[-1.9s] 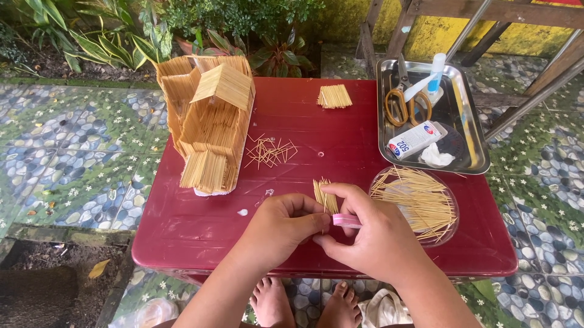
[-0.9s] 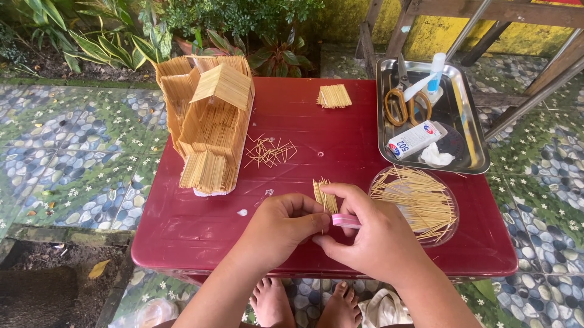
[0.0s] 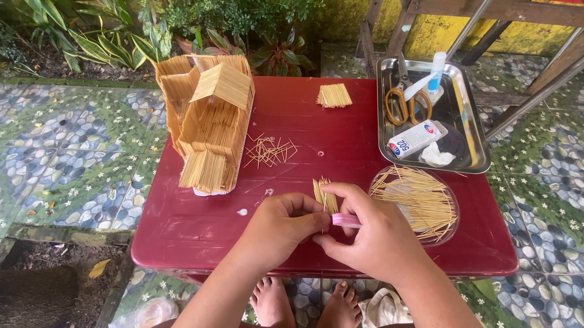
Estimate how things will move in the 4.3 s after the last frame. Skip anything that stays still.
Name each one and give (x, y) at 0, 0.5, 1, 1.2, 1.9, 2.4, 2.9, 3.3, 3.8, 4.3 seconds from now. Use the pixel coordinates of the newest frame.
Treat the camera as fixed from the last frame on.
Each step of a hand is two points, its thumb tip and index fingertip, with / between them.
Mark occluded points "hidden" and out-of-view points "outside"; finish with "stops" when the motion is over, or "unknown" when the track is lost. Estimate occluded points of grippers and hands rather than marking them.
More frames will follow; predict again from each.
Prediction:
pink nail file block: (347, 220) (347, 221) (346, 220) (347, 220) (363, 210) (381, 196) (419, 195) (416, 194) (419, 191) (369, 194)
single toothpick: (324, 217) (324, 217) (324, 216) (324, 216) (316, 204) hidden hidden hidden hidden hidden
left hand: (327, 218)/(324, 221) (327, 218)/(323, 221) (326, 218)/(324, 222) (327, 218)/(324, 222) (318, 212)/(318, 214) (308, 212)/(315, 195) (308, 210)/(314, 189) (308, 220)/(314, 189) (311, 214)/(315, 187) (345, 222)/(344, 218)
right hand: (322, 239)/(322, 190) (322, 239)/(322, 190) (322, 239)/(322, 191) (321, 239)/(323, 191) (333, 230)/(339, 174) (366, 201)/(362, 179) (412, 205)/(425, 214) (411, 204)/(426, 219) (413, 191)/(429, 216) (339, 201)/(340, 203)

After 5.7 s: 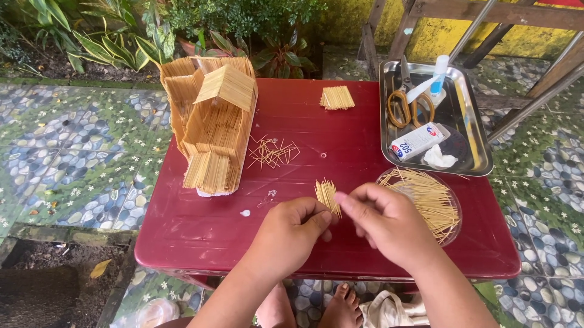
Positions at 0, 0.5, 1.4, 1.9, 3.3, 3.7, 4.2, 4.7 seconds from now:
pink nail file block: (345, 200) (366, 182) (340, 210) (350, 193) (351, 220) stops
single toothpick: hidden (340, 208) (331, 229) (331, 229) (333, 225) stops
left hand: (330, 214)/(332, 229) (331, 215)/(327, 231) (338, 224)/(333, 233) (337, 220)/(332, 232) stops
right hand: (342, 201)/(346, 220) (361, 186)/(358, 193) (338, 209)/(344, 224) (344, 197)/(348, 216) (326, 252)/(329, 195) (327, 249)/(330, 197) stops

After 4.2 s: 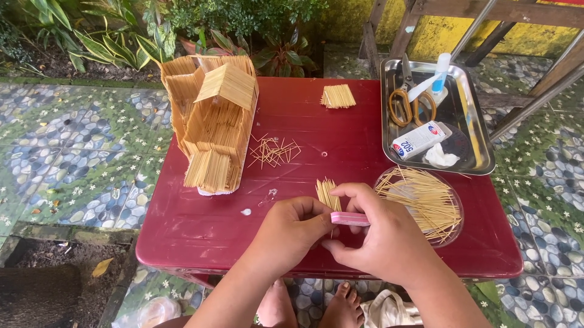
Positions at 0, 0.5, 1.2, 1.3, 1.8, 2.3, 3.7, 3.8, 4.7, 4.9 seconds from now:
pink nail file block: (349, 219) (349, 218) (347, 219) (351, 218) (355, 215) (393, 190) (361, 213) (388, 201) (415, 191) (412, 190)
left hand: (336, 219)/(335, 227) (335, 218)/(333, 227) (332, 218)/(332, 226) (333, 217)/(332, 225) (329, 212)/(328, 224) (320, 213)/(327, 203) (329, 229)/(325, 189) (330, 229)/(325, 189) (326, 212)/(327, 195) (327, 211)/(330, 197)
right hand: (329, 246)/(331, 196) (330, 246)/(333, 196) (331, 245)/(332, 195) (331, 245)/(333, 194) (334, 241)/(339, 185) (382, 195)/(381, 172) (358, 221)/(353, 196) (381, 216)/(378, 195) (406, 194)/(417, 218) (404, 193)/(419, 218)

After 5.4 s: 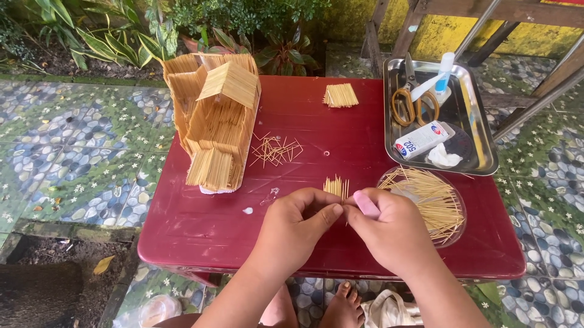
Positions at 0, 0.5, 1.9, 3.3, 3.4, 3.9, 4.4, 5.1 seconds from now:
pink nail file block: (366, 203) (354, 206) (354, 183) (352, 186) (353, 189) (347, 199) (352, 195) (387, 191)
single toothpick: (346, 215) (333, 208) (339, 208) (338, 222) (337, 221) (334, 221) stops
left hand: (338, 209)/(341, 206) (327, 197)/(326, 204) (336, 215)/(337, 218) (344, 220)/(337, 225) (343, 218)/(337, 223) (339, 216)/(336, 224) stops
right hand: (348, 208)/(343, 212) (342, 213)/(343, 211) (350, 190)/(353, 212) (346, 193)/(349, 212) (351, 196)/(351, 211) (349, 206)/(351, 222) (353, 203)/(353, 219) (369, 205)/(369, 201)

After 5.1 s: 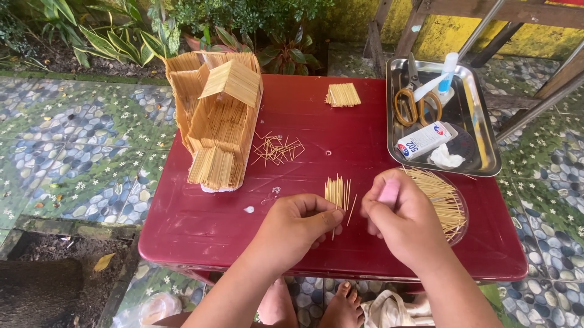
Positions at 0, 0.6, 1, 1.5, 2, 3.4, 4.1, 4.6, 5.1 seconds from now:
pink nail file block: (390, 191) (363, 219) (361, 218) (362, 218) (370, 218) (367, 213) stops
single toothpick: hidden hidden hidden hidden hidden (346, 204) (335, 212) (334, 213) hidden
left hand: (340, 214)/(340, 221) (341, 214)/(341, 218) (343, 217)/(336, 225) (341, 214)/(336, 223) (338, 213)/(333, 221) (338, 207)/(336, 206) (329, 198)/(328, 205) (330, 197)/(330, 203) (292, 181)/(293, 162)
right hand: (371, 206)/(371, 201) (331, 247)/(333, 192) (330, 243)/(334, 195) (333, 241)/(336, 194) (339, 235)/(344, 194) (342, 213)/(347, 220) stops

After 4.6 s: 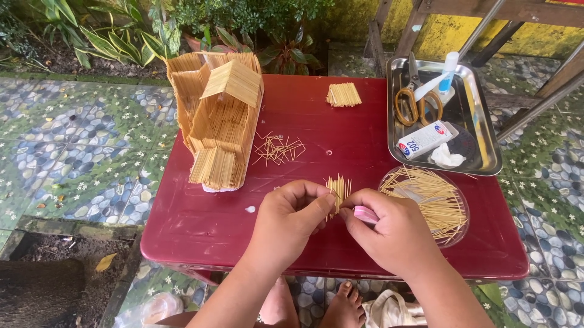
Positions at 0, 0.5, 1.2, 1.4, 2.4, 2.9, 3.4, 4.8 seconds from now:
pink nail file block: (366, 214) (366, 213) (424, 197) (423, 197) (423, 197) (425, 195) (416, 190) (355, 193)
left hand: (331, 197)/(331, 203) (293, 180)/(294, 162) (299, 185)/(305, 170) (303, 185)/(306, 173) (304, 188)/(309, 177) (305, 189)/(310, 178) (315, 195)/(322, 184) (343, 211)/(342, 217)
right hand: (344, 215)/(345, 215) (344, 215)/(344, 219) (421, 204)/(431, 213) (421, 204)/(432, 217) (418, 202)/(430, 218) (418, 196)/(436, 224) (396, 196)/(389, 201) (354, 196)/(356, 216)

